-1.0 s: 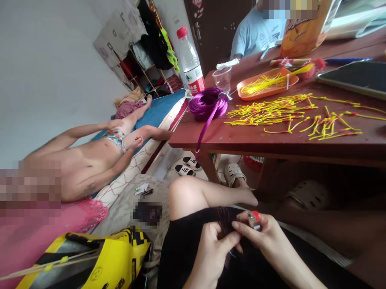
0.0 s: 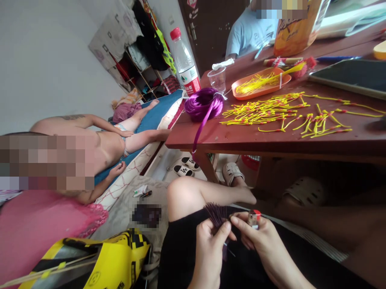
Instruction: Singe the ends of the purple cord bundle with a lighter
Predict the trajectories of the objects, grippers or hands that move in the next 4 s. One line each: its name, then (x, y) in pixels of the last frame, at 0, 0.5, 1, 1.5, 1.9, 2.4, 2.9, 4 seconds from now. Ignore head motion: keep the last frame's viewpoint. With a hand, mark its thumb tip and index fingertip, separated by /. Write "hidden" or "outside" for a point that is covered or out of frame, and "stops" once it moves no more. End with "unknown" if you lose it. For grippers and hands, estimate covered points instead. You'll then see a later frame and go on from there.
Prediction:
lighter with red button: (254, 219) (254, 220) (254, 220) (251, 217) (244, 214) stops
right hand: (230, 216)/(230, 222) (232, 217)/(230, 223) (231, 218)/(230, 223) (247, 205)/(239, 224) (243, 205)/(253, 232) (242, 206)/(253, 232) (242, 207)/(254, 230) (241, 206)/(254, 229)

